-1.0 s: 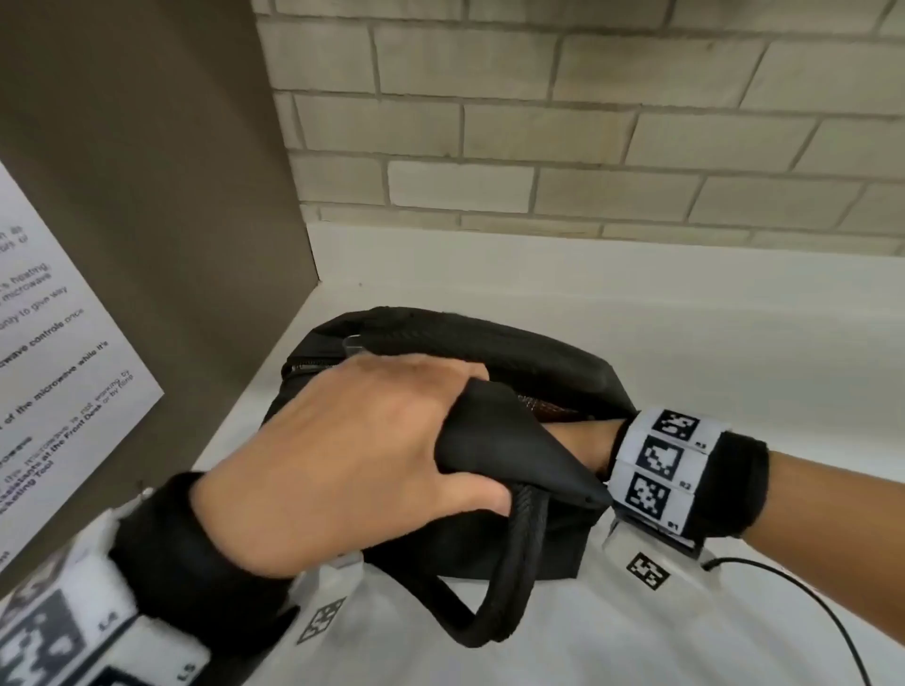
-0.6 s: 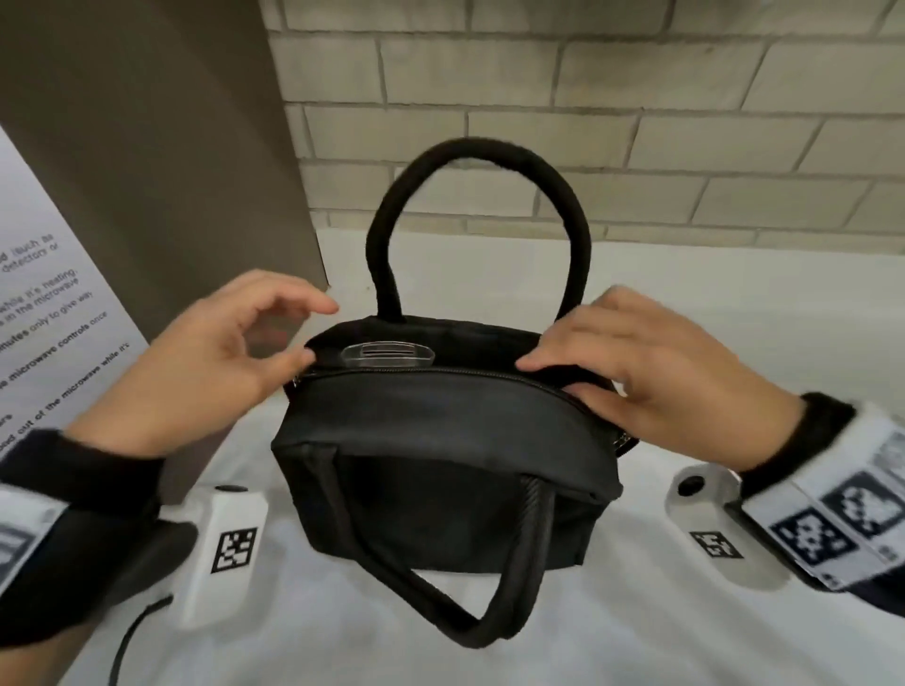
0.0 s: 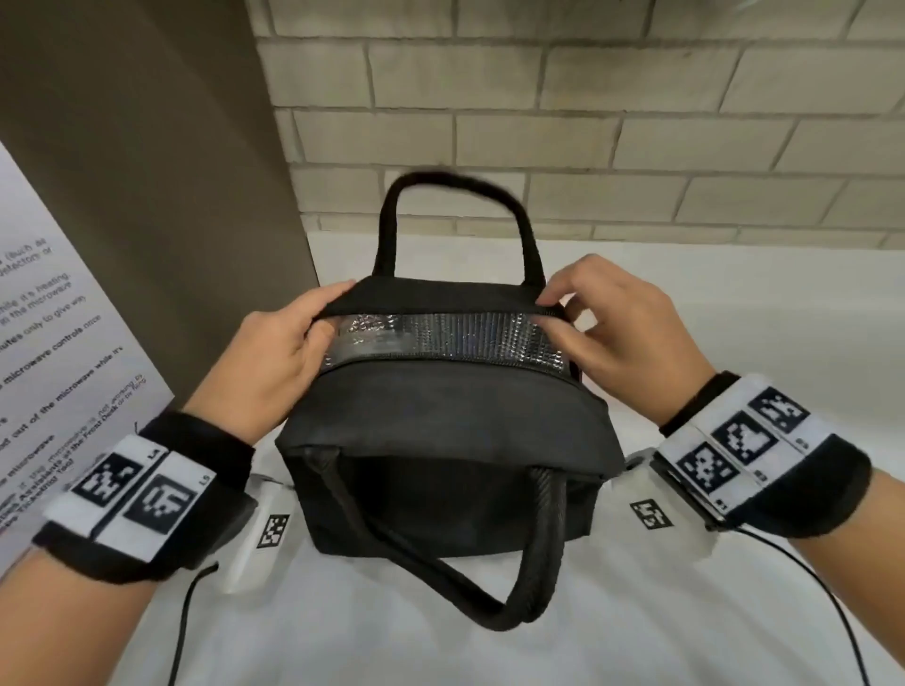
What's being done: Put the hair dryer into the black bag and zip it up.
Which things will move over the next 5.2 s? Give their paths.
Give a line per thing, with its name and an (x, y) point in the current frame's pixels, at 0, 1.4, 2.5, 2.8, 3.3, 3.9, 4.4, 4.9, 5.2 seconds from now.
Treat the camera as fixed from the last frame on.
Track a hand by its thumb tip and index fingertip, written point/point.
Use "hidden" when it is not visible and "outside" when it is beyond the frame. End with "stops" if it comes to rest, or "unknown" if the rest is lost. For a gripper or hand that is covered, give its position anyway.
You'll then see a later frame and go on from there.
black zippered bag with two handles: (450, 421) (457, 438) (431, 444) (434, 446) (453, 446) (464, 457) (468, 452) (463, 436) (437, 424)
left hand: (329, 317)/(357, 274) (315, 464)/(335, 460) (305, 324)/(287, 367) (306, 314)/(298, 359) (366, 323)/(361, 369) (357, 386)/(359, 367) (397, 385)/(356, 371) (354, 372)/(346, 381) (332, 368)/(320, 381)
right hand: (535, 318)/(532, 305) (579, 403)/(539, 391) (390, 387)/(361, 347) (417, 391)/(362, 376) (343, 349)/(308, 320) (354, 330)/(351, 327) (372, 352)/(382, 339) (431, 330)/(458, 352) (599, 351)/(633, 361)

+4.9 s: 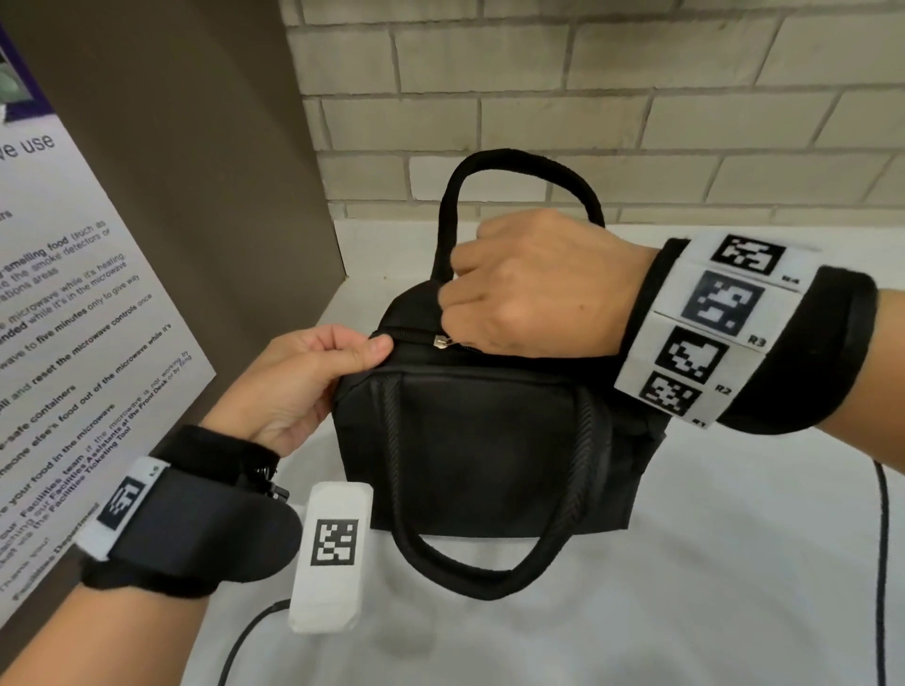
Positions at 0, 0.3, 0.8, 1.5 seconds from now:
black zippered bag with two handles: (492, 407) (468, 395) (475, 402) (474, 402)
left hand: (387, 346)/(380, 355) (370, 337)/(355, 354) (566, 413)/(600, 383) (613, 380)/(613, 356)
right hand: (461, 305)/(487, 327) (627, 326)/(662, 336) (640, 356)/(640, 366) (624, 428)/(635, 441)

